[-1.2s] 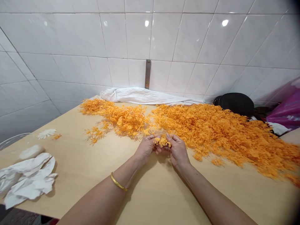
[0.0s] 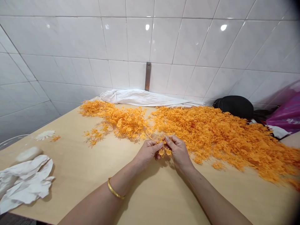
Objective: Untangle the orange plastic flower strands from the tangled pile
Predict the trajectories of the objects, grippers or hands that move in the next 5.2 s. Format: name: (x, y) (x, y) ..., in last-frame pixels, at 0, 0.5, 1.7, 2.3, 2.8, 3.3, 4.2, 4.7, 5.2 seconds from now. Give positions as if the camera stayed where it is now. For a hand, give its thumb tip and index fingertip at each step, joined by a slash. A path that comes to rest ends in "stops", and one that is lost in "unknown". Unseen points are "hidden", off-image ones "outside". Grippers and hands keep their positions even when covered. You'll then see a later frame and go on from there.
orange plastic flower strand: (164, 149) (165, 149) (160, 144) (156, 148) (160, 142) (155, 145) (158, 162) (156, 143) (156, 144)
left hand: (167, 143)/(166, 149) (168, 148)/(166, 152) (161, 142)/(158, 143) (159, 140)/(158, 146) (160, 140)/(159, 144) (150, 133)/(158, 139) (156, 139)/(159, 146) (160, 138)/(158, 146) (163, 149)/(163, 151)
right hand: (165, 137)/(163, 142) (169, 136)/(167, 137) (164, 144)/(163, 146) (179, 130)/(181, 136) (157, 144)/(161, 149) (180, 134)/(184, 131) (161, 171)/(170, 172) (169, 140)/(170, 147) (159, 142)/(158, 146)

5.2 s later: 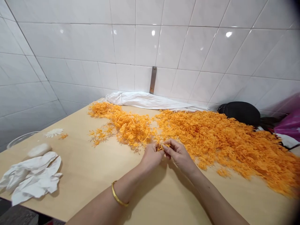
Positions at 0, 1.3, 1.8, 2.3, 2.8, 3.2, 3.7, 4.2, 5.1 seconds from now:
orange plastic flower strand: (160, 147) (161, 143) (167, 146) (170, 148) (161, 146) (151, 140) (152, 137) (151, 139) (160, 147)
left hand: (168, 152)/(167, 154) (168, 142)/(168, 153) (166, 148)/(167, 154) (171, 153)/(170, 161) (165, 145)/(165, 148) (155, 136)/(156, 136) (154, 134)/(158, 137) (154, 137)/(152, 136) (158, 143)/(154, 147)
right hand: (164, 145)/(163, 149) (165, 141)/(168, 149) (192, 136)/(192, 142) unknown

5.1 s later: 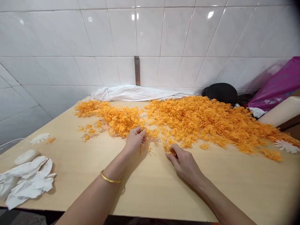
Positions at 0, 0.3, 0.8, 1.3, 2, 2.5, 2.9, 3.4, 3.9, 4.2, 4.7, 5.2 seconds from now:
orange plastic flower strand: (149, 134) (154, 135) (158, 142) (160, 143) (161, 136) (157, 137) (155, 139) (159, 137) (156, 144) (157, 149) (141, 125) (151, 139)
left hand: (146, 131)/(143, 135) (149, 137)/(147, 142) (156, 132)/(159, 137) (162, 135)/(161, 138) (158, 130)/(158, 130) (157, 130)/(155, 132) (152, 128)/(154, 129) (151, 128)/(153, 129) (153, 131)/(155, 131) (156, 131)/(158, 133) (141, 119)/(144, 121) (155, 130)/(155, 135)
right hand: (170, 154)/(170, 155) (176, 149)/(174, 150) (166, 156)/(163, 159) (160, 131)/(164, 137) (168, 129)/(170, 124) (160, 137)/(160, 133) (157, 136)/(158, 142) (161, 136)/(162, 138) (156, 136)/(159, 143) (157, 144)/(166, 150) (153, 154)/(147, 152) (168, 127)/(167, 126)

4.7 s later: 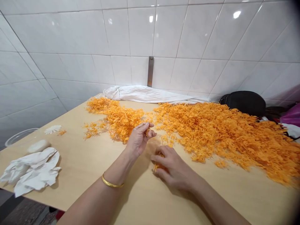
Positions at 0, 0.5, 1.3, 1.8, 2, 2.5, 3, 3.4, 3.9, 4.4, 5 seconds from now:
orange plastic flower strand: (150, 130) (159, 146) (163, 141) (166, 144) (167, 145) (172, 144) (171, 146) (174, 140) (161, 133) (113, 104) (111, 98)
tangled bunch of orange plastic flowers: (125, 123) (125, 123) (125, 123) (125, 123) (125, 123) (125, 123) (125, 123) (144, 127) (141, 124) (135, 123) (131, 127)
left hand: (150, 123)/(153, 126) (164, 137)/(163, 142) (164, 141)/(159, 143) (168, 141)/(161, 146) (169, 141)/(163, 146) (170, 143)/(169, 148) (172, 144)/(169, 153) (173, 146)/(172, 154) (152, 121)/(154, 127) (113, 94)/(115, 97) (107, 89)/(109, 94)
right hand: (159, 164)/(152, 160) (178, 135)/(178, 133) (171, 140)/(174, 138) (167, 139)/(165, 137) (165, 139)/(166, 145) (182, 131)/(182, 128) (167, 134)/(169, 140) (182, 127)/(185, 133) (172, 133)/(177, 142) (170, 152)/(171, 151) (148, 139)/(157, 122)

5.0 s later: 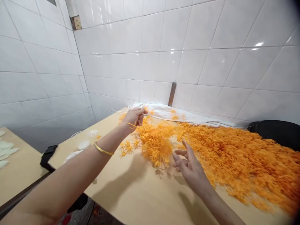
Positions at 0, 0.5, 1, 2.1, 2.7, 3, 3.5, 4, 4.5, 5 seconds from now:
orange plastic flower strand: (146, 115) (167, 114) (161, 90) (163, 172) (172, 173) (168, 171) (165, 176) (168, 183) (167, 175) (170, 173)
tangled bunch of orange plastic flowers: (155, 141) (139, 127) (131, 122) (148, 137) stops
left hand: (145, 108)/(145, 112) (172, 114)/(171, 125) (161, 87)/(166, 97) (160, 176)/(164, 180) (174, 181)/(176, 186) (170, 180)/(170, 188) (172, 183)/(173, 196) (172, 189)/(177, 200) (177, 195)/(179, 209) (179, 192)/(180, 207)

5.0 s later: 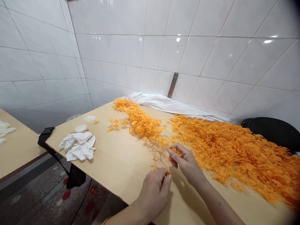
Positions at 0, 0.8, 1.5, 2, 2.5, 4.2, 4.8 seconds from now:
orange plastic flower strand: (163, 157) (158, 159) (147, 168) (148, 158) (163, 153) (163, 159) (164, 159)
left hand: (170, 173)/(170, 185) (152, 149)/(151, 152) (149, 148)/(148, 151) (173, 165)/(179, 164) (158, 140)/(161, 145) unknown
right hand: (169, 150)/(168, 153) (192, 144)/(195, 150) (173, 152)/(175, 141) (174, 153)/(170, 145) (174, 165)/(166, 160) (171, 153)/(167, 155) (165, 150)/(165, 155)

